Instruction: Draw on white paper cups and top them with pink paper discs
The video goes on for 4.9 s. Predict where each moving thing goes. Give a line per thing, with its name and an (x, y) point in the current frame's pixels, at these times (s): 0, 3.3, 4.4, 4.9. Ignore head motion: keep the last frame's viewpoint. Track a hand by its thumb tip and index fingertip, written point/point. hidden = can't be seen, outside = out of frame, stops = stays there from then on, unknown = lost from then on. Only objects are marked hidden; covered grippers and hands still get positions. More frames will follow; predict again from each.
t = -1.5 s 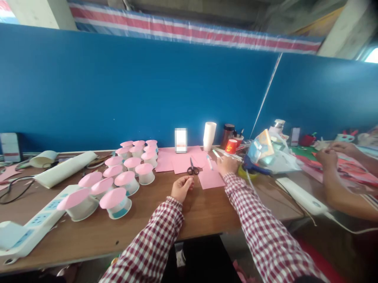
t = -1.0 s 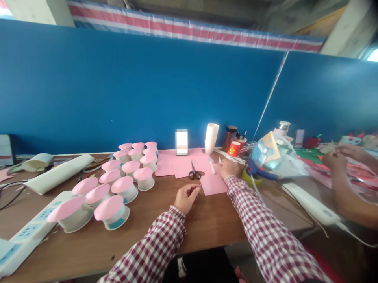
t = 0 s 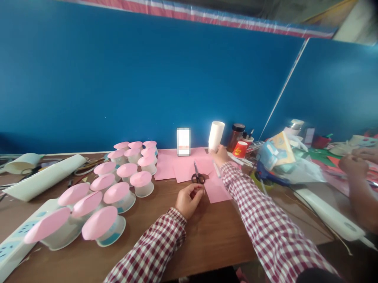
paper cup with pink disc top: (148, 164) (146, 166) (139, 164) (139, 162)
left hand: (202, 191)/(203, 188) (205, 196)/(205, 195) (183, 180)/(185, 179) unknown
right hand: (212, 150)/(216, 146) (152, 177)/(153, 161) (145, 165)/(147, 161) (141, 185)/(132, 168)

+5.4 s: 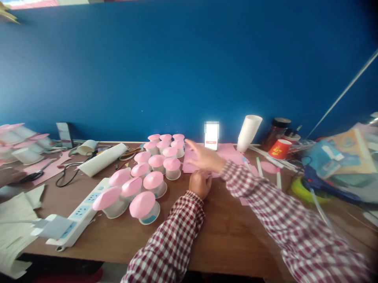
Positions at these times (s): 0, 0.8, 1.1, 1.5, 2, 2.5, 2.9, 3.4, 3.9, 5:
black-handled scissors: (224, 167) (224, 171) (226, 176) (231, 179) (232, 182) (229, 180) (227, 181) (230, 179) (228, 183) (231, 182)
small pink paper sheet: (211, 172) (211, 172) (211, 172) (211, 172) (211, 172) (208, 180) (209, 182) (212, 183) (214, 185) (211, 186)
left hand: (211, 176)/(211, 172) (211, 178)/(210, 179) (211, 179)/(207, 182) (209, 182)/(203, 179) (201, 188)/(204, 181) (202, 188)/(202, 182) (207, 190)/(204, 181) (208, 189)/(199, 182) (206, 189)/(201, 184) (197, 183)/(196, 175)

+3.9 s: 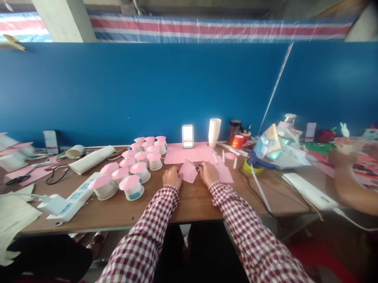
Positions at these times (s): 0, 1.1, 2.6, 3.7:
white marker with blue cap: (215, 157) (215, 157) (215, 155) (185, 173)
left hand: (181, 173)/(178, 171) (173, 168)/(173, 164) (178, 168)/(179, 164) (182, 164)/(183, 167)
right hand: (201, 167)/(201, 166) (203, 167)/(204, 167) (216, 158)/(217, 159) (185, 177)/(183, 172)

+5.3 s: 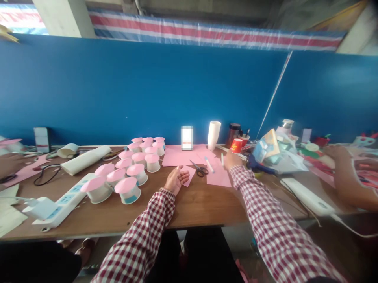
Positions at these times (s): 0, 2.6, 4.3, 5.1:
left hand: (179, 166)/(183, 166) (186, 167)/(186, 168) (180, 170)/(179, 167) (181, 177)/(180, 174)
right hand: (226, 155)/(228, 153) (218, 145)/(220, 144) unknown

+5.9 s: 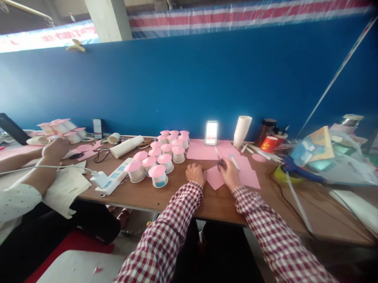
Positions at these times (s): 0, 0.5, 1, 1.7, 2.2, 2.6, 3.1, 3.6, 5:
black-handled scissors: (220, 161) (227, 159) (225, 159) (234, 158) (229, 157) (228, 159) (226, 160) stops
small pink paper sheet: (215, 178) (216, 176) (216, 176) (213, 157) (212, 164) (212, 164) (212, 162) (212, 162) (212, 159)
left hand: (205, 171)/(202, 170) (214, 175)/(205, 169) (209, 173)/(209, 169) (206, 158)/(204, 157) (208, 161)/(202, 157) (206, 162)/(200, 157) (207, 161)/(205, 160) (213, 165)/(209, 162) (215, 166)/(212, 165)
right hand: (221, 166)/(221, 158) (226, 164)/(227, 157) (226, 164)/(226, 156) (228, 158)/(231, 155) (225, 158)/(227, 155) (223, 159)/(225, 155) (220, 163)/(225, 157) (221, 160)/(225, 157) (219, 162)/(222, 158)

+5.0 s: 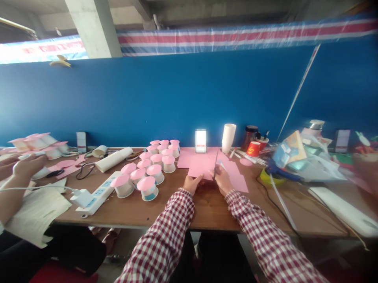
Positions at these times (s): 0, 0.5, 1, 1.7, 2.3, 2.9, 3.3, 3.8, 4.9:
black-handled scissors: (215, 169) (213, 170) (212, 170) (212, 170) (209, 172) (204, 177) (205, 178) stops
small pink paper sheet: (201, 167) (200, 167) (199, 167) (197, 166) (192, 165) (188, 165) stops
right hand: (208, 170)/(211, 165) (206, 171)/(209, 168) (206, 172)/(208, 168) (205, 173)/(207, 168) (205, 172)/(204, 170) (200, 179)/(198, 175) stops

